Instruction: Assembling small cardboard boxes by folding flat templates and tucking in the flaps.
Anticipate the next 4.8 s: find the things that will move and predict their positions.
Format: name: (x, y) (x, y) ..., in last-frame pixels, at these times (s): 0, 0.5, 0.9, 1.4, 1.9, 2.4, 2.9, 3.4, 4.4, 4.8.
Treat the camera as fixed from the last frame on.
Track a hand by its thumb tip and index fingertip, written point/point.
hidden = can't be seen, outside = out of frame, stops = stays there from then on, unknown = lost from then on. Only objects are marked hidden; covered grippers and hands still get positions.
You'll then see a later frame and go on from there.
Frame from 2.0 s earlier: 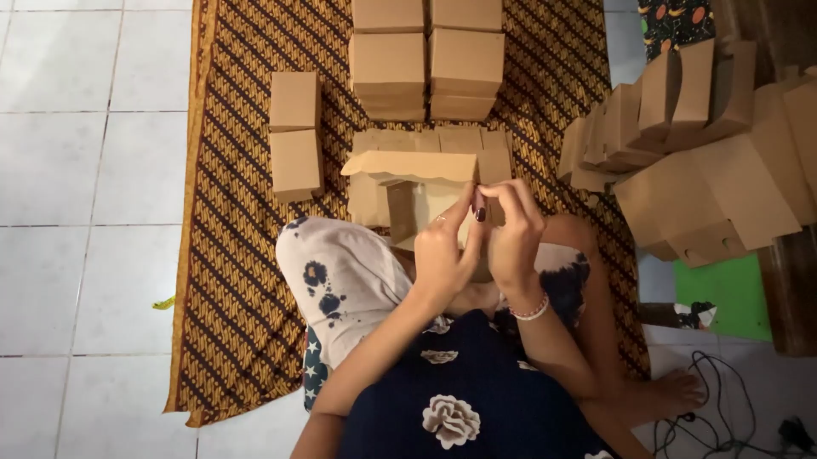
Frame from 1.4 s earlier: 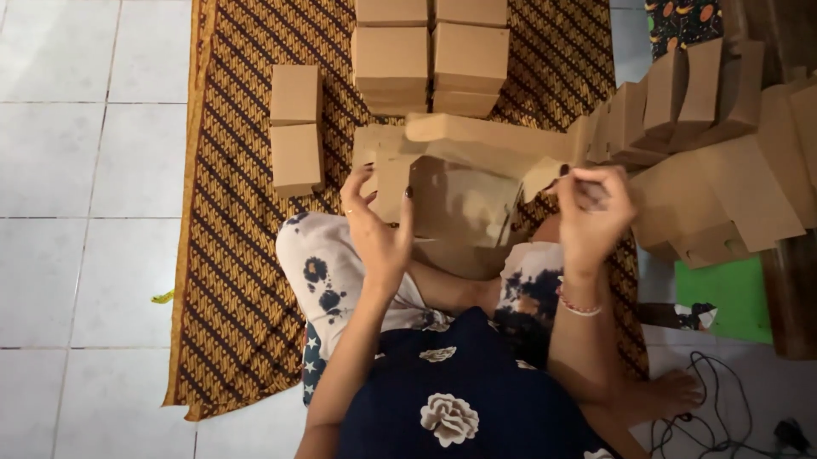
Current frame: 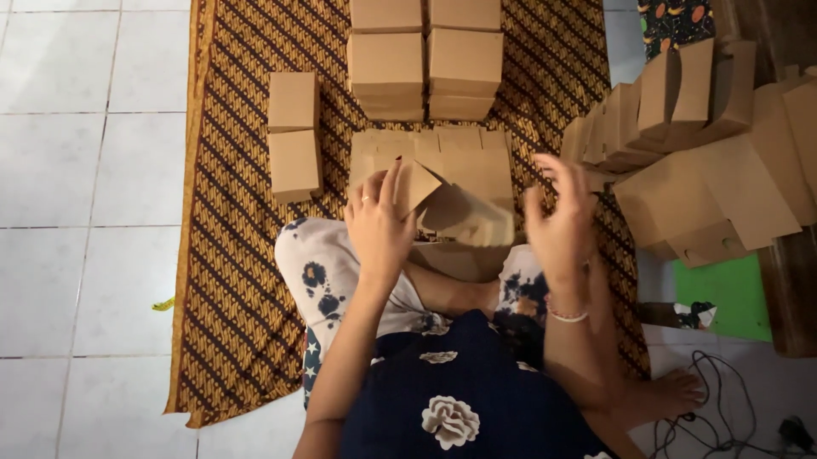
brown cardboard box with scalloped lid: (453, 204) (448, 215) (456, 216) (456, 218) (461, 224) (454, 224) (452, 208) (442, 203) stops
left hand: (413, 213)/(399, 158) (421, 221)/(418, 167) (434, 215)/(416, 170) (436, 197)/(413, 163) (440, 209)/(420, 165) (446, 211)/(425, 163) (471, 225)/(464, 212) (454, 211)/(460, 202) (451, 205)/(455, 197) (451, 203)/(456, 194)
right hand: (534, 185)/(535, 154) (470, 189)/(455, 166) (485, 184)/(464, 173) (457, 201)/(444, 198) (468, 196)/(462, 186) (454, 194)/(456, 191) (471, 183)/(474, 181) (471, 189)/(474, 190) stops

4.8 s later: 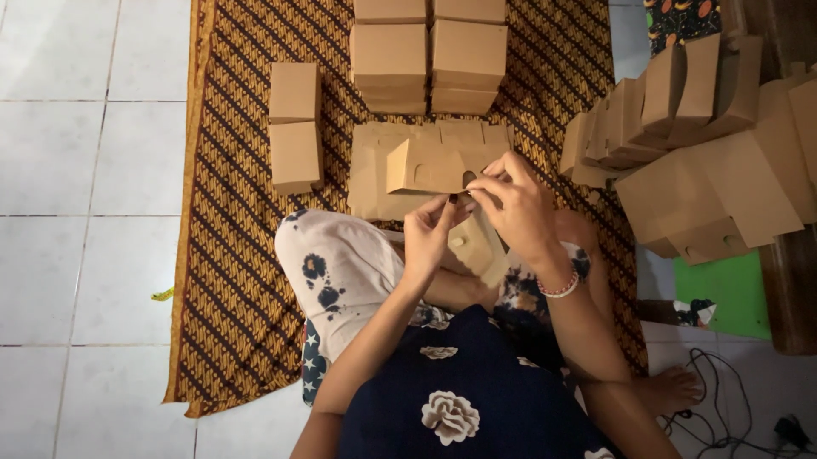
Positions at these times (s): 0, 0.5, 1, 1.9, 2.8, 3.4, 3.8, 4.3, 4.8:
brown cardboard box with scalloped lid: (447, 194) (448, 191) (453, 194) (436, 181) (374, 173) (378, 174) (407, 186) (452, 207) (450, 191)
left hand: (454, 200)/(459, 191) (448, 198)/(456, 190) (452, 201)/(459, 191) (445, 190)/(439, 189) (384, 178)/(377, 173) (386, 181)/(385, 184) (399, 179)/(400, 177) (440, 204)/(433, 193) (480, 209)/(484, 207)
right hand: (473, 187)/(476, 187) (475, 190)/(478, 189) (475, 197)/(482, 195) (468, 186)/(479, 172) (431, 238)/(447, 224) (456, 218)/(459, 218) (471, 203)/(474, 205) (495, 186)/(497, 187) (493, 179)/(497, 182)

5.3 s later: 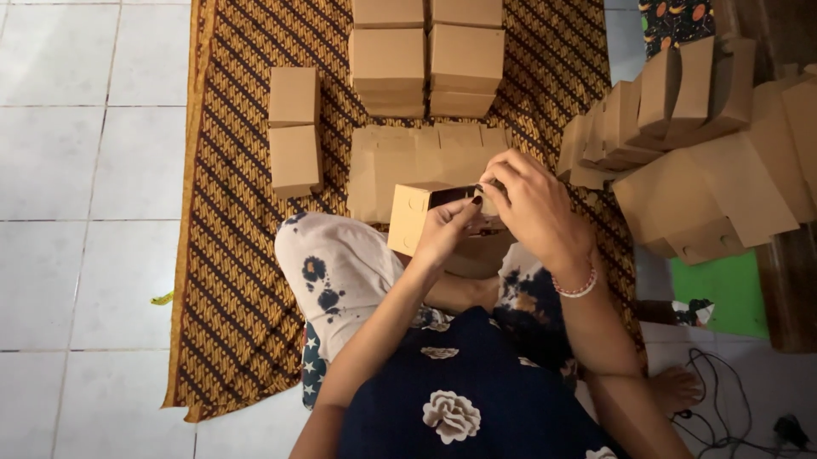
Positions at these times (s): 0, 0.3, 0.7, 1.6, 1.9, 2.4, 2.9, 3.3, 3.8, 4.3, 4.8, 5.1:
left hand: (476, 207)/(485, 205) (471, 199)/(478, 200) (469, 198)/(476, 202) (465, 202)/(472, 205) (467, 200)/(476, 201) (465, 199)/(472, 198) (470, 207)/(475, 198) (468, 206)/(471, 201) (470, 207)/(472, 201) (468, 207)/(470, 200) (446, 193)/(455, 199) (455, 195)/(457, 205)
right hand: (486, 184)/(492, 185) (483, 179)/(492, 186) (476, 186)/(486, 190) (479, 197)/(487, 193) (477, 193)/(485, 187) (471, 190)/(484, 185) (471, 174)/(483, 177) (473, 194)/(486, 185) (468, 190)/(484, 184) (474, 189)/(470, 174) (472, 200)/(472, 194) (467, 206)/(470, 197)

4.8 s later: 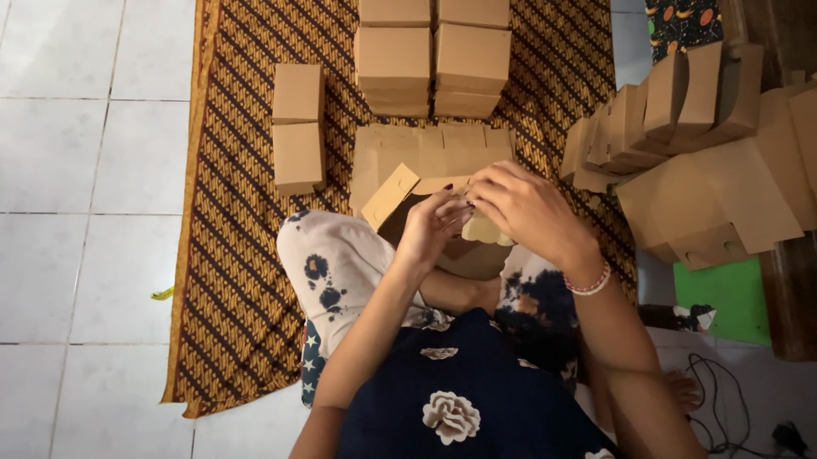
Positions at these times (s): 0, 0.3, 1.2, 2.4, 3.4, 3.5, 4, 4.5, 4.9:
brown cardboard box with scalloped lid: (438, 207) (443, 199) (456, 211) (423, 192) (436, 179) (440, 186) (479, 188) (483, 180) (464, 192)
left hand: (450, 192)/(459, 198) (459, 194)/(461, 205) (435, 207)/(414, 162) (390, 190)/(395, 198) (382, 200)/(381, 183) (385, 199)/(388, 190) (395, 186)/(407, 172) (398, 201)/(393, 178) (367, 199)/(393, 184)
right hand: (476, 199)/(477, 194) (471, 206)/(474, 197) (488, 186)/(487, 188) (486, 209)/(520, 143) (493, 194)/(504, 193) (497, 187)/(523, 152) (539, 160)/(549, 116) (552, 159)/(563, 134) (539, 186)/(539, 159)

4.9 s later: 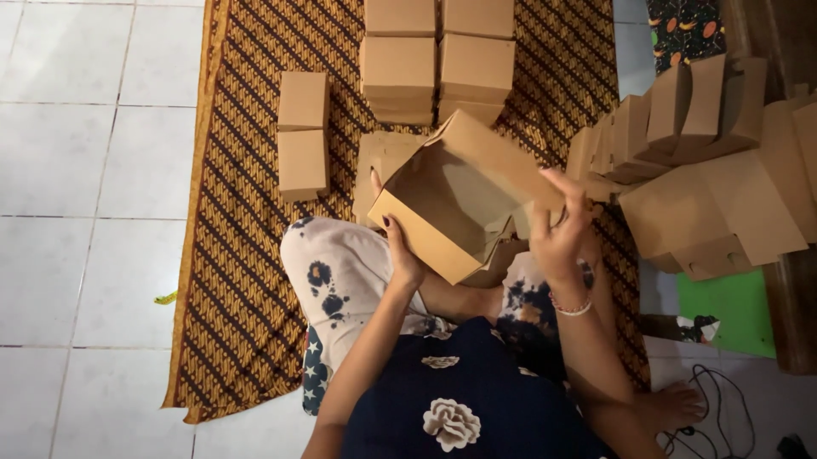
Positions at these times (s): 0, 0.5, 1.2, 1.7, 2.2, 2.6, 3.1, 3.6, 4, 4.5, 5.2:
brown cardboard box with scalloped lid: (466, 198) (444, 209) (435, 201) (432, 202) (434, 205) (435, 202) (433, 206) (431, 207) (429, 207) (415, 209) (443, 214)
left hand: (370, 204)/(396, 189) (377, 189)/(391, 173) (384, 179)/(406, 188) (386, 184)/(408, 187) (388, 187)/(413, 189) (391, 186)/(408, 187) (388, 188)/(407, 189) (386, 187)/(408, 190) (382, 190)/(404, 192) (360, 200)/(383, 190) (383, 202)/(380, 169)
right hand: (541, 193)/(541, 166) (505, 206)/(480, 199) (501, 228)/(465, 191) (488, 245)/(464, 200) (490, 239)/(466, 197) (489, 238)/(464, 195) (483, 244)/(459, 199) (482, 244)/(467, 197) (477, 230)/(465, 199) (465, 253)/(437, 220) (494, 236)/(461, 245)

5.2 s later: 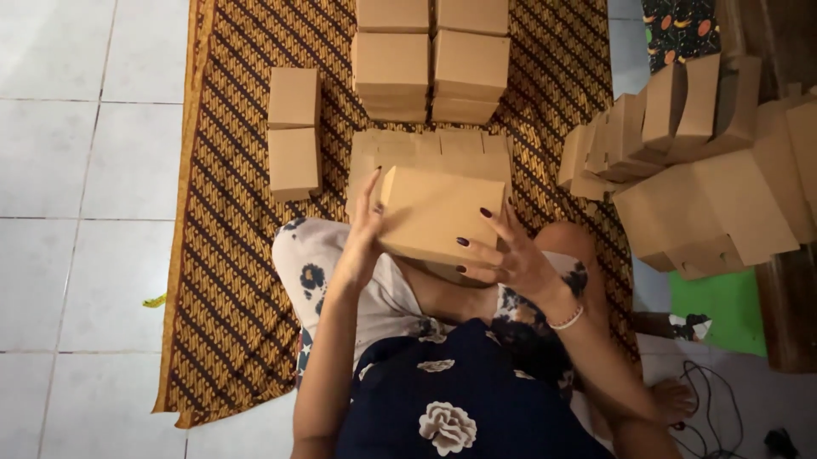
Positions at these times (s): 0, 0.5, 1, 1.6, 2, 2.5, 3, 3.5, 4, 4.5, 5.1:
brown cardboard box with scalloped lid: (440, 217) (433, 221) (436, 232) (514, 11) outside outside outside outside stops
flat cardboard box template: (431, 156) (431, 156) (431, 156) (431, 156) (431, 156) (431, 156) (431, 156) (431, 156) (431, 156) (431, 156) (430, 185)
left hand: (380, 205)/(376, 171) (401, 229)/(373, 188) (404, 238)/(385, 203) (380, 227)/(377, 231) (382, 228)/(377, 232) stops
right hand: (491, 239)/(458, 248) (479, 251)/(500, 205) (473, 240)/(482, 216) (557, 31)/(573, 12) (523, 7)/outside outside outside (536, 35)/(554, 19) (484, 219)/(500, 204) (491, 211)/(523, 205) (506, 210)/(515, 211)

